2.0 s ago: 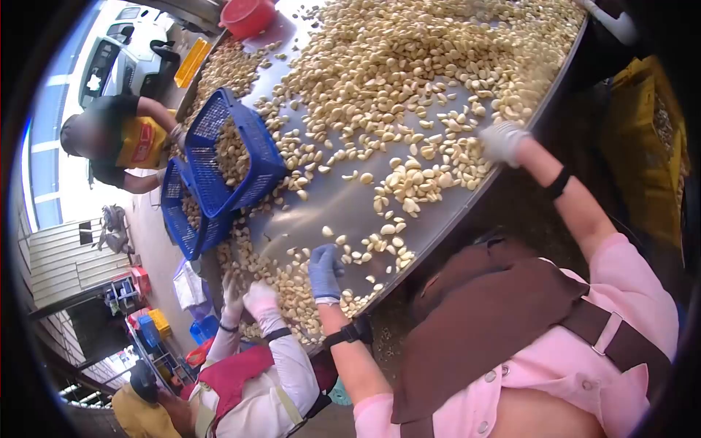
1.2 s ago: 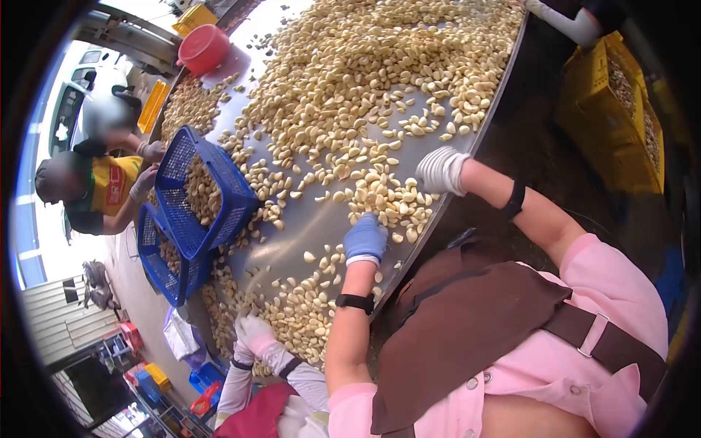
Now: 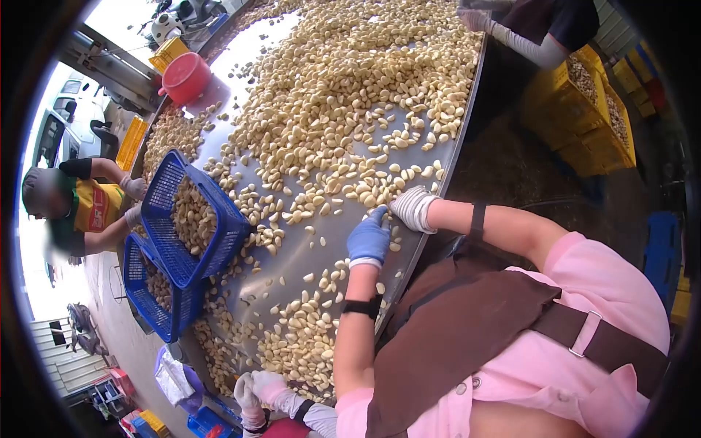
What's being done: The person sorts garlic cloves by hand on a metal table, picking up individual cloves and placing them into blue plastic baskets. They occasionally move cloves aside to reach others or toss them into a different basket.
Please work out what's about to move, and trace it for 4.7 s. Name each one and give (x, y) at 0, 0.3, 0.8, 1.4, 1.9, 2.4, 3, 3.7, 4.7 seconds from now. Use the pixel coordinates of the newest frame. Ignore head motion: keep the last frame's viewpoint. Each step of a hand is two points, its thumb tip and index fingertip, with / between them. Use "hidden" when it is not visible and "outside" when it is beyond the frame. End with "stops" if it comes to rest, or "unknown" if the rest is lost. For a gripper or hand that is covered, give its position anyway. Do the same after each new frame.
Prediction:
handful of garlic cloves: hidden hidden hidden hidden hidden (358, 255) (366, 234) hidden hidden
left hand: (381, 224)/(379, 212) (352, 248)/(347, 240) (355, 232)/(341, 231) (314, 216)/(313, 219) (348, 187)/(343, 184) (354, 243)/(340, 244) (341, 241)/(355, 226) (199, 260)/(206, 251) (357, 205)/(354, 209)
right hand: (415, 218)/(405, 208) (394, 205)/(389, 199) (410, 226)/(406, 225) (432, 145)/(425, 144) (393, 136)/(385, 137) (356, 186)/(349, 189) (348, 199)/(339, 199) (356, 198)/(347, 199) (334, 203)/(336, 206)

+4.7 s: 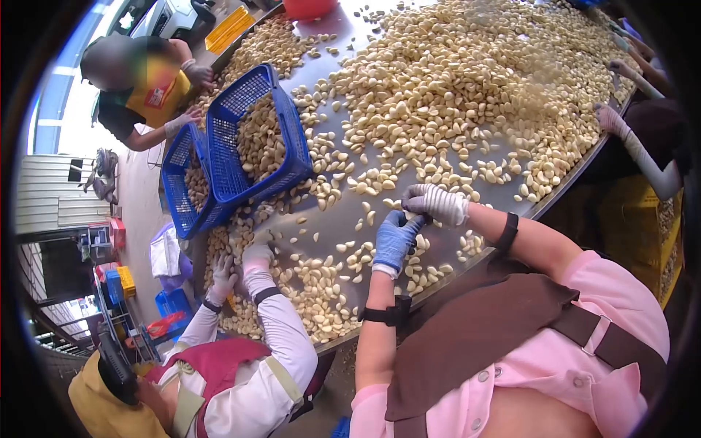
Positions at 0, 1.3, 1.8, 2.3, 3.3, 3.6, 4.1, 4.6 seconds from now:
handful of garlic cloves: hidden (413, 233) (417, 231) (421, 223) (432, 230) (448, 219) (444, 216) hidden
left hand: (423, 218)/(418, 217) (406, 212)/(414, 213) (414, 207)/(417, 212) (409, 212)/(421, 210) (437, 210)/(440, 202) (440, 190)/(453, 190) (437, 191)/(444, 191) (433, 253)/(435, 251)
right hand: (404, 204)/(404, 207) (408, 194)/(410, 198) (410, 204)/(409, 204) (455, 180)/(457, 172) (495, 152)/(493, 142) (488, 162)/(483, 160) (520, 179)/(514, 173) (493, 197)/(491, 186)

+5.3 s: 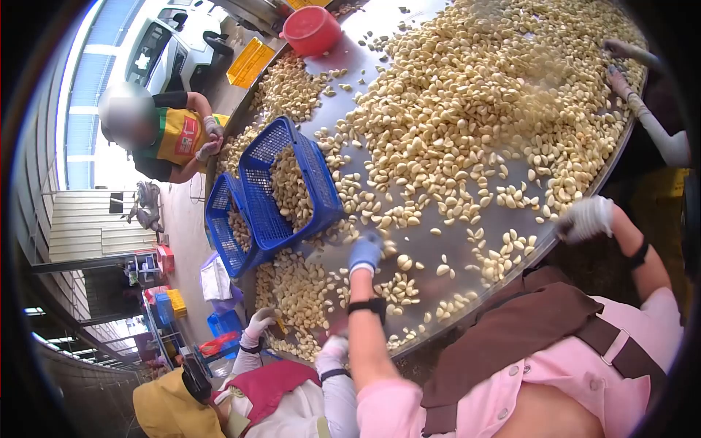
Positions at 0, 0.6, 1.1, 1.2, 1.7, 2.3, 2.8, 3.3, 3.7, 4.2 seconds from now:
left hand: (374, 239)/(369, 239) (357, 218)/(349, 215) (345, 234)/(335, 229) (348, 231)/(339, 225) (346, 239)/(352, 241) (348, 250)/(339, 252) (319, 257)/(326, 256) (344, 246)/(345, 246) (388, 261)/(383, 260) (387, 252)/(381, 252)
right hand: (563, 234)/(557, 231) (408, 227)/(405, 222) (408, 207)/(405, 202) (414, 210)/(410, 203) (442, 131)/(440, 129) (468, 189)/(476, 185) (490, 194)/(498, 190) (507, 186)/(506, 179) (511, 209)/(511, 207) (558, 234)/(561, 226)

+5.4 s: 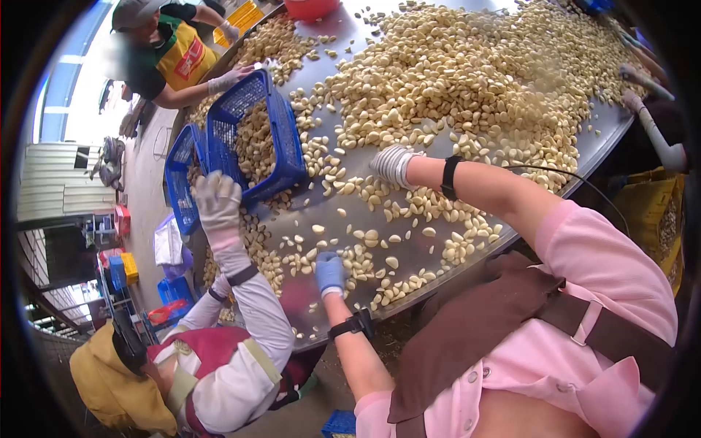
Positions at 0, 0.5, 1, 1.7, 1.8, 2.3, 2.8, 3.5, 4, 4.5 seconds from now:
left hand: (334, 261)/(332, 257) (353, 299)/(337, 293) (358, 276)/(362, 274) (365, 278)/(359, 272) (366, 276)/(360, 270) (384, 269)/(372, 266) (405, 214)/(397, 202) (436, 212)/(430, 203) (436, 208)/(432, 201) (444, 201)/(439, 192)
right hand: (389, 171)/(386, 167) (444, 162)/(438, 166) (382, 279)/(378, 263) (486, 253)/(480, 243) (484, 255)/(479, 245) (479, 247)/(486, 245) (484, 239)/(492, 238) (485, 244)/(498, 231) (490, 196)/(491, 192) (462, 177)/(460, 172)

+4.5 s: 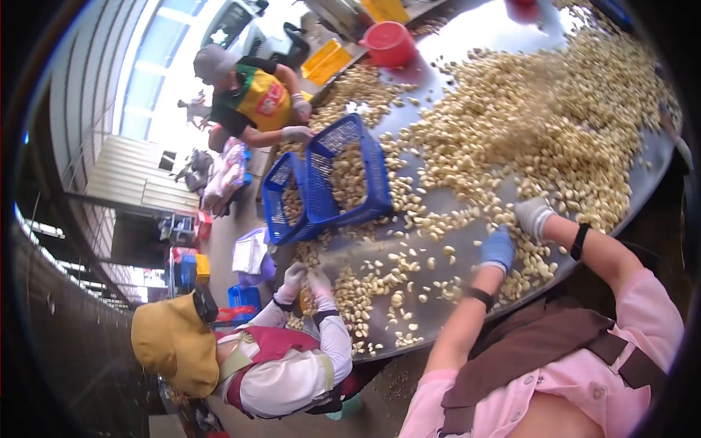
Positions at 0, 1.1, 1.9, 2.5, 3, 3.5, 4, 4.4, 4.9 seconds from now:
left hand: (506, 239)/(502, 231) (462, 289)/(464, 283) (449, 271)/(445, 270) (458, 303)/(446, 295) (471, 259)/(465, 257) (498, 229)/(489, 226) (445, 238)/(448, 242) (419, 228)/(415, 223) (427, 198)/(419, 195)
right hand: (522, 218)/(521, 213) (276, 192)/(271, 167) (566, 245)/(570, 240) (498, 257)/(495, 251) (502, 244)/(503, 246) (510, 201)/(508, 200) (499, 224)/(495, 214) (530, 236)/(521, 227) (511, 276)/(503, 276)

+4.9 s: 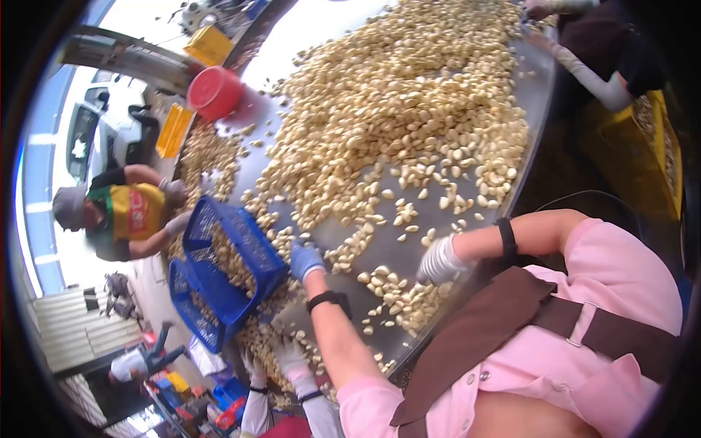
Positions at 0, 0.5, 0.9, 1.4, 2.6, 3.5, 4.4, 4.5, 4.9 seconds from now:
handful of garlic cloves: hidden hidden hidden hidden (432, 284) hidden (392, 291) (392, 300) (383, 301)
left hand: (313, 242)/(304, 241) (334, 255)/(336, 258) (413, 273)/(416, 273) (348, 315)/(347, 312) (427, 270)/(432, 263) (407, 235)/(422, 220) (371, 286)/(381, 276) (371, 295)/(380, 284) (360, 296)/(370, 287)
right hand: (438, 275)/(429, 277) (431, 181)/(427, 175) (442, 154)/(433, 160) (477, 201)/(475, 197) (472, 174)/(471, 168) (427, 252)/(421, 241) (313, 312)/(292, 319) (187, 394)/(164, 394) (295, 273)/(289, 261)

